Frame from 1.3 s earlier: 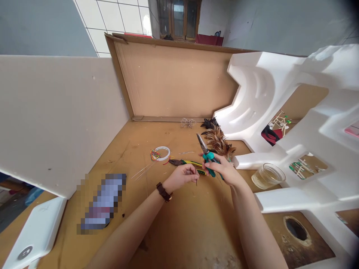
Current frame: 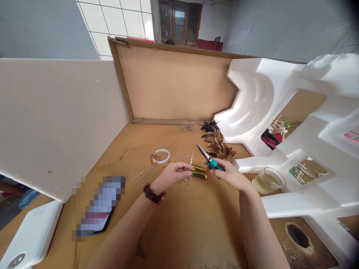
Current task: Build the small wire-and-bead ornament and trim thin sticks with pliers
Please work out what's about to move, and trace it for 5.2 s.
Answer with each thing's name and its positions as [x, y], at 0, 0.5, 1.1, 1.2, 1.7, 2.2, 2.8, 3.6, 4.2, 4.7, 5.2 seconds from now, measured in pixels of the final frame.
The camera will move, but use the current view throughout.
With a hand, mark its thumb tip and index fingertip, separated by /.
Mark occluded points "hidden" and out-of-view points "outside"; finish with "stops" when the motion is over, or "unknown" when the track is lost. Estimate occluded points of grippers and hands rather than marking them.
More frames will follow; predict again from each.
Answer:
teal-handled needle-nose pliers: [212, 164] [207, 171] [207, 173] [207, 173] [207, 172] [200, 169] [226, 153] [206, 192] [198, 211] stops
short thin white stick: [191, 164] [192, 175] [194, 174] [194, 174] [194, 174] [186, 174] [187, 170] [169, 149] [153, 144] [142, 140] [140, 141]
left hand: [193, 174]/[194, 170] [195, 179]/[197, 176] [196, 182]/[199, 180] [196, 182]/[199, 180] [196, 182]/[198, 181] [189, 179]/[192, 178] [190, 176]/[193, 175] [172, 156]/[174, 152] [157, 151]/[161, 147] [146, 148]/[151, 144] [143, 148]/[150, 144]
right hand: [211, 171]/[208, 169] [209, 179]/[203, 177] [208, 180]/[203, 180] [208, 181]/[203, 180] [208, 180]/[204, 180] [203, 176]/[204, 177] [222, 160]/[221, 158] [208, 201]/[206, 192] [195, 218]/[196, 201] [188, 182]/[188, 181] [177, 181]/[178, 177]

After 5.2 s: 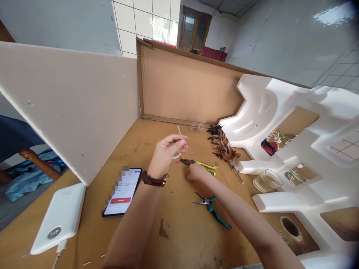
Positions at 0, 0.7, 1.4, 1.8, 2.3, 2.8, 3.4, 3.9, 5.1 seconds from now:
short thin white stick: [181, 135] [194, 151] [204, 169] [205, 170] [205, 171] [205, 172] [209, 167] [197, 153] [197, 156]
small thin stick piece: hidden [203, 157] [206, 172] [206, 172] [207, 172] [206, 173] hidden hidden hidden
left hand: [185, 141]/[187, 138] [199, 155]/[198, 153] [207, 171]/[206, 170] [207, 172]/[207, 171] [207, 172]/[208, 172] [207, 171]/[205, 174] [206, 169]/[205, 172] [209, 173]/[206, 179] [176, 184]/[177, 184]
right hand: [190, 176]/[190, 173] [202, 166]/[200, 164] [206, 173]/[204, 173] [205, 174]/[203, 174] [205, 176]/[203, 177] [205, 176]/[203, 178] [210, 167]/[208, 167] [201, 155]/[200, 154] [222, 191]/[218, 191]

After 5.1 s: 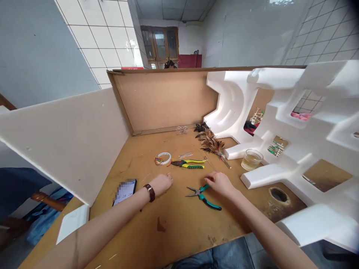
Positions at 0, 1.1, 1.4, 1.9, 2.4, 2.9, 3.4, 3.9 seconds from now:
long thin white stick: [169, 176] [216, 213] [202, 161] [206, 153] [207, 154] [208, 158] stops
left hand: [168, 184]/[169, 184] [207, 200]/[207, 199] [201, 182]/[203, 181] [181, 156]/[182, 158] [183, 155]/[184, 156] [182, 154]/[182, 156] [183, 153]/[182, 155] [197, 167]/[196, 168]
right hand: [207, 179]/[205, 180] [206, 186]/[209, 194] [204, 179]/[199, 177] [206, 168]/[203, 167] [208, 165]/[205, 165] stops

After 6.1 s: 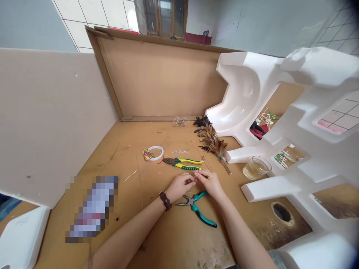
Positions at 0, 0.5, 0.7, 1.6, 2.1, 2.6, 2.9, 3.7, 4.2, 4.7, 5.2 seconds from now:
teal-handled needle-nose pliers: [195, 204] [195, 204] [195, 204] [212, 193] [212, 174] [210, 176] [210, 177] [210, 179] stops
long thin white stick: [200, 161] [202, 156] [198, 154] [190, 155] [195, 151] [198, 154] [202, 157] [202, 164] [203, 167] [203, 165] [204, 162]
left hand: [196, 183]/[196, 183] [197, 181]/[194, 181] [194, 179]/[192, 178] [190, 176]/[190, 173] [192, 180]/[192, 177] [194, 182]/[194, 178] [195, 185]/[196, 181] [195, 187]/[197, 183] [195, 188]/[197, 185] stops
right hand: [196, 173]/[192, 174] [195, 176]/[191, 174] [200, 182]/[199, 172] [215, 207]/[209, 195] [215, 186]/[211, 181] [211, 185]/[210, 183] [210, 184]/[207, 183] [210, 186]/[208, 185] [210, 189]/[208, 186] [211, 189]/[209, 186] [213, 189]/[211, 188]

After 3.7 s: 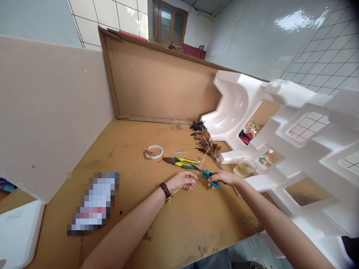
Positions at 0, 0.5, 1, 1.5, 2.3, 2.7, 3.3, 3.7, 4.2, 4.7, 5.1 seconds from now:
teal-handled needle-nose pliers: [208, 175] [208, 176] [207, 175] [207, 176] [206, 185] [203, 190] [203, 192] [205, 198] [216, 197] [221, 182] [216, 179]
long thin white stick: [202, 161] [202, 165] [203, 163] [204, 160] [190, 178] [194, 180] [195, 175] [190, 170] [190, 170] [197, 161] [205, 160]
left hand: [196, 181]/[197, 179] [196, 183]/[196, 181] [196, 183]/[196, 180] [196, 185]/[196, 182] [195, 170]/[192, 169] [198, 176]/[195, 175] [197, 179]/[195, 177] [193, 171]/[189, 170] [190, 175]/[189, 174] [197, 178]/[195, 175] [201, 183]/[201, 180]
right hand: [209, 181]/[206, 180] [208, 183]/[206, 182] [209, 183]/[206, 181] [210, 184]/[208, 184] [211, 192]/[210, 188] [209, 198]/[207, 194] [209, 199]/[208, 197] [212, 207]/[209, 201] [224, 207]/[219, 202] [223, 192]/[219, 189] [217, 186]/[212, 185]

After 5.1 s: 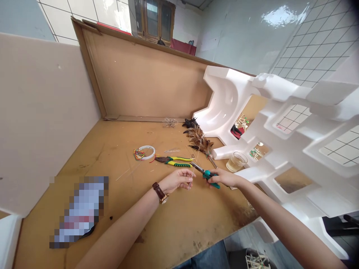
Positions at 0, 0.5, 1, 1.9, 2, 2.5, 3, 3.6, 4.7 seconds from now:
teal-handled needle-nose pliers: [208, 175] [208, 175] [208, 176] [207, 176] [207, 176] [207, 176] [207, 174] [201, 187] [208, 198]
long thin white stick: [197, 157] [200, 162] [201, 164] [201, 165] [201, 166] [201, 167] [197, 186] [188, 176] [184, 169]
left hand: [194, 180]/[194, 177] [196, 184]/[197, 180] [197, 184]/[198, 181] [196, 185]/[196, 182] [196, 185]/[197, 182] [195, 186]/[196, 183] [197, 193]/[196, 191] [192, 174]/[188, 173] [183, 171]/[182, 171]
right hand: [210, 182]/[205, 181] [211, 182]/[204, 181] [210, 182]/[207, 182] [208, 184]/[205, 183] [208, 184]/[205, 182] [210, 185]/[207, 183] [210, 182]/[209, 181] [208, 194]/[207, 192] [214, 206]/[211, 201]

